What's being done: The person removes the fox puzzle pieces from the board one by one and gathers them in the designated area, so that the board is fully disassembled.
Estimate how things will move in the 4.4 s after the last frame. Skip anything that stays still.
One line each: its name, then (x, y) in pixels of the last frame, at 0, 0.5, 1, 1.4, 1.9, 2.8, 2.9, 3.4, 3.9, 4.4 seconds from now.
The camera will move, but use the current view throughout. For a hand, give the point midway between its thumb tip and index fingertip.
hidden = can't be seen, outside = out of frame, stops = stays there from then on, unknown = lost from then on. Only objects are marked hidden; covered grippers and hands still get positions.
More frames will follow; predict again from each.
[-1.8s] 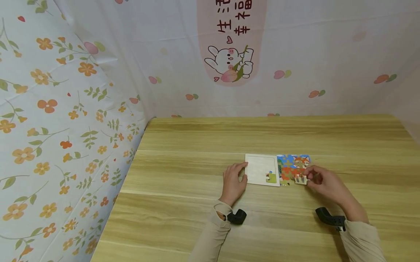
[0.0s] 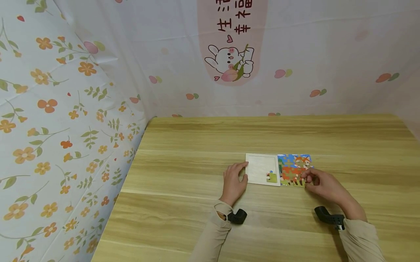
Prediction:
green puzzle piece with fox paws: (272, 177) (272, 177) (272, 177) (272, 177) (272, 177) (271, 177) (271, 177) (273, 176) (287, 174) (305, 174)
right hand: (307, 183) (310, 182) (301, 180) (284, 182) (276, 180) (276, 180) (276, 180) (278, 179) (292, 177) (310, 176)

